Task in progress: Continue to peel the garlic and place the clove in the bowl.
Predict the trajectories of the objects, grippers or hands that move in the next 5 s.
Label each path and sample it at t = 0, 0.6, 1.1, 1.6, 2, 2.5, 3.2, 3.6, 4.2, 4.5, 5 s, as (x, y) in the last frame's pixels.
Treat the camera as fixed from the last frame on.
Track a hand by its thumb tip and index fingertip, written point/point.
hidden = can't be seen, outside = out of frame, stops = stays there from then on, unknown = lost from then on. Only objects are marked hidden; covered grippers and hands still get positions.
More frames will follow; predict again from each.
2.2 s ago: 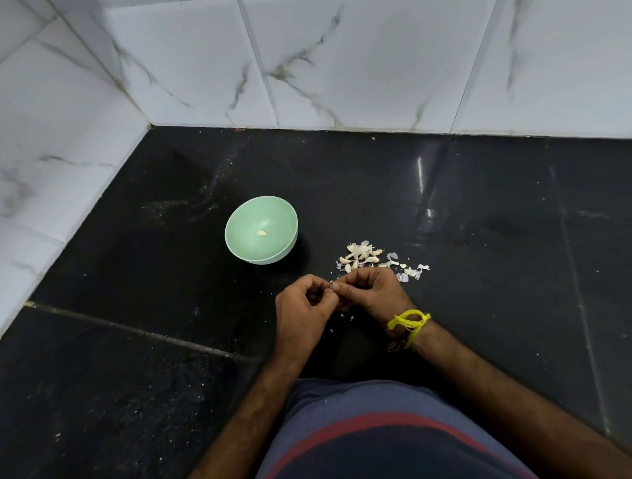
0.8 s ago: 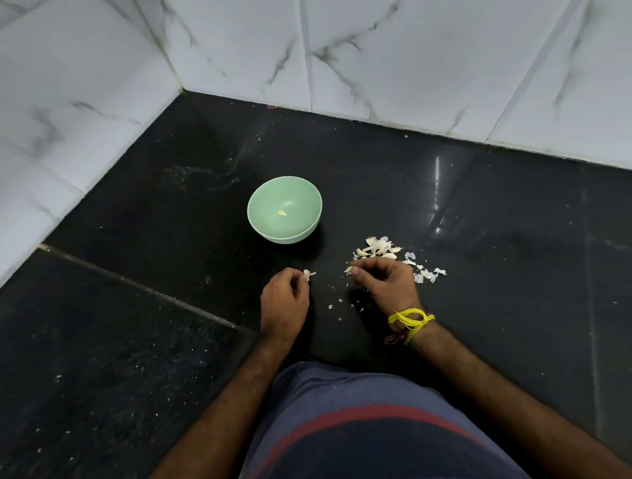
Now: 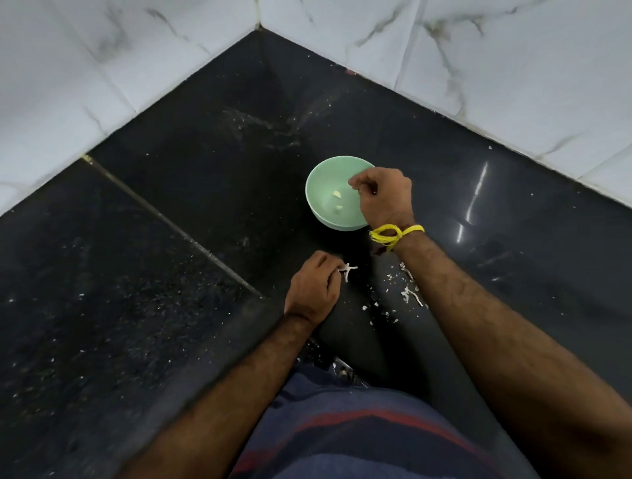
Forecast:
plump garlic clove: hidden hidden hidden hidden hidden (393, 292) hidden hidden (397, 292) (406, 296) (402, 307)
left hand: (336, 269)/(342, 266) (342, 272)/(340, 273) (381, 280)/(371, 282) (374, 278)/(368, 277) (372, 275)/(370, 274) (372, 276)/(373, 271) (362, 283)/(370, 276) (363, 284)/(371, 277) (387, 301)/(396, 286) (399, 296)/(403, 289) (399, 304)/(401, 306)
right hand: (369, 188)/(352, 184) (397, 271)/(395, 262) (450, 285)/(446, 282) (411, 265)/(418, 265) (422, 261)/(423, 265) (395, 292)/(394, 289) (391, 305)/(395, 289) (386, 295)/(387, 281) (399, 294)/(399, 295) (405, 298)/(407, 294) (406, 308)/(402, 303)

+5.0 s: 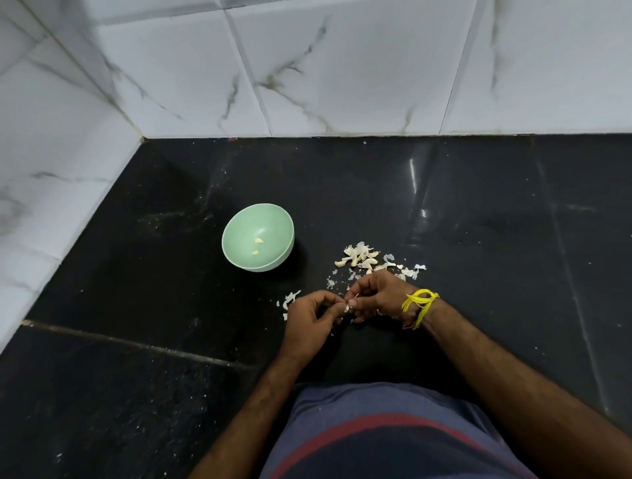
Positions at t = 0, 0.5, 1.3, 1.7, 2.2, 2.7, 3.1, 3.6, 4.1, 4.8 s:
plump garlic clove: (347, 307) (329, 292) (329, 295) (330, 295) (329, 295) (334, 296) (335, 299) stops
left hand: (342, 306)/(344, 306) (322, 288)/(326, 293) (324, 296)/(322, 292) (324, 300)/(327, 299) (330, 300)/(332, 302) (332, 300)/(341, 301) (333, 308)/(340, 306) (327, 305)/(335, 303) (336, 306)/(338, 303) (330, 306)/(333, 313)
right hand: (349, 306)/(346, 303) (328, 304)/(329, 290) (329, 299)/(324, 299) (334, 294)/(331, 293) (332, 294)/(328, 293) (338, 293)/(331, 292) (339, 296)/(334, 296) (338, 297)/(338, 299) (337, 303)/(337, 307) (335, 301)/(334, 303)

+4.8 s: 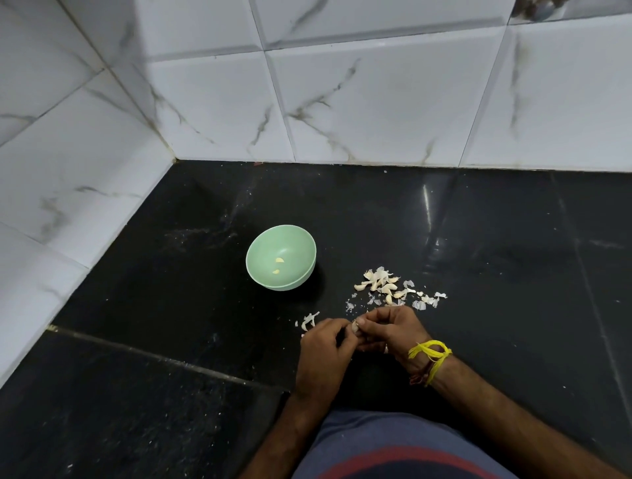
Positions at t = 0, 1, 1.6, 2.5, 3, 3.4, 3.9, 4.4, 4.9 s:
plump garlic clove: (355, 327) (349, 327) (352, 326) (354, 328) (354, 330) (344, 320) (348, 327) stops
left hand: (351, 329)/(353, 337) (342, 329)/(348, 332) (348, 329)/(355, 328) (355, 332)/(353, 334) (349, 333)/(352, 333) (345, 322)/(347, 324) (346, 330)/(349, 331) (340, 322)/(343, 326) (341, 327)/(335, 324)
right hand: (357, 324)/(355, 327) (351, 324)/(348, 323) (352, 324)/(353, 329) (355, 327)/(354, 329) (355, 323)/(349, 324) (345, 318)/(345, 320) (351, 324)/(348, 325) (347, 324)/(340, 315) (347, 330)/(348, 315)

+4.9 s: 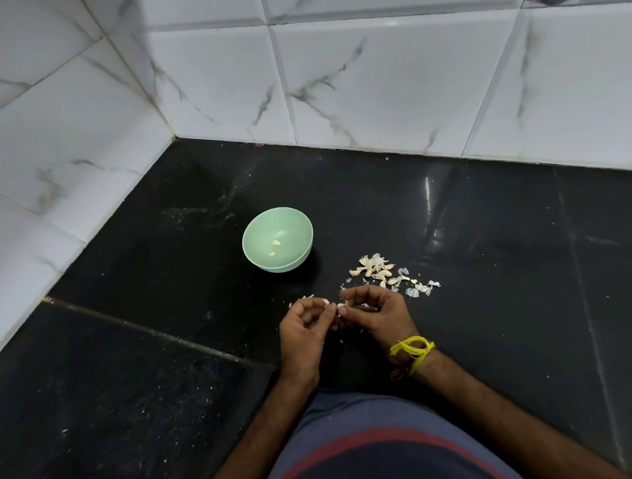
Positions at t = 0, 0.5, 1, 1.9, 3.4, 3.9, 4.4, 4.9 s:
left hand: (333, 309)/(328, 306) (334, 312)/(330, 298) (343, 319)/(331, 287) (343, 308)/(317, 281) (341, 308)/(348, 309) (343, 312)/(351, 313) (339, 306)/(344, 307) (345, 301)/(348, 300)
right hand: (340, 312)/(341, 299) (341, 312)/(342, 298) (347, 316)/(347, 298) (346, 312)/(346, 303) (346, 310)/(346, 306) (351, 315)/(348, 310) (349, 307)/(346, 305) (349, 306)/(344, 302)

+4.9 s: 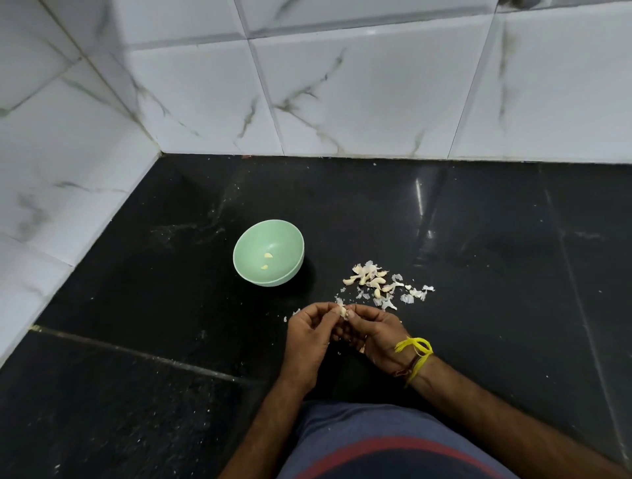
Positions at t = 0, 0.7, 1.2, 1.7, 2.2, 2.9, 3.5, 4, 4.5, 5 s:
plump garlic clove: (343, 311) (337, 317) (347, 308) (339, 309) (340, 316) (344, 308) (343, 313) (345, 310) (339, 312) (330, 316)
left hand: (340, 313)/(342, 311) (337, 323)/(341, 317) (325, 311)/(333, 309) (340, 316)/(339, 308) (339, 318)/(339, 312) (330, 311)/(332, 308) (334, 315)/(339, 309) (338, 311)/(342, 308) (334, 315)/(337, 313) (327, 318)/(329, 320)
right hand: (344, 317)/(339, 313) (339, 320)/(340, 315) (350, 308)/(346, 302) (345, 311)/(344, 306) (343, 316)/(341, 311) (350, 311)/(345, 305) (348, 312)/(345, 311) (347, 308)/(345, 307) (340, 310)/(341, 308) (332, 315)/(329, 313)

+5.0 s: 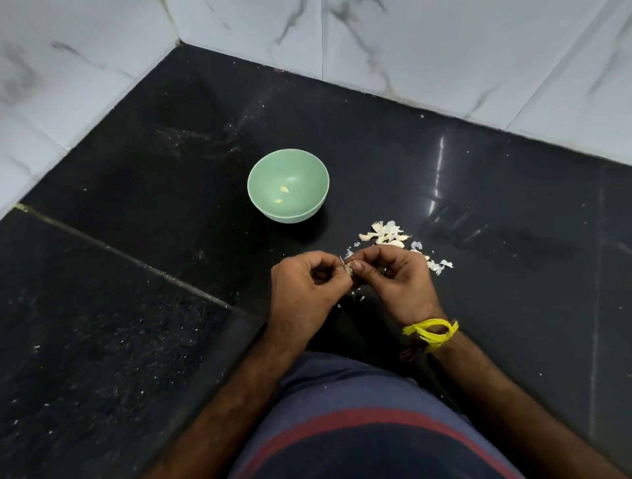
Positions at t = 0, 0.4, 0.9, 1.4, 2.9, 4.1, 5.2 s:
plump garlic clove: (349, 268) (350, 259) (345, 250) (351, 246) (289, 183) (302, 209) (302, 209)
left hand: (343, 269)/(346, 272) (350, 263)/(346, 260) (338, 252)/(342, 250) (339, 245)/(345, 249) (306, 249)/(306, 247) (308, 249)/(306, 247) (319, 261)/(317, 262)
right hand: (350, 266)/(348, 263) (354, 258)/(349, 251) (348, 255)/(351, 244) (359, 256)/(354, 237) (286, 185)/(290, 180) (288, 178)/(289, 166) (371, 263)/(368, 260)

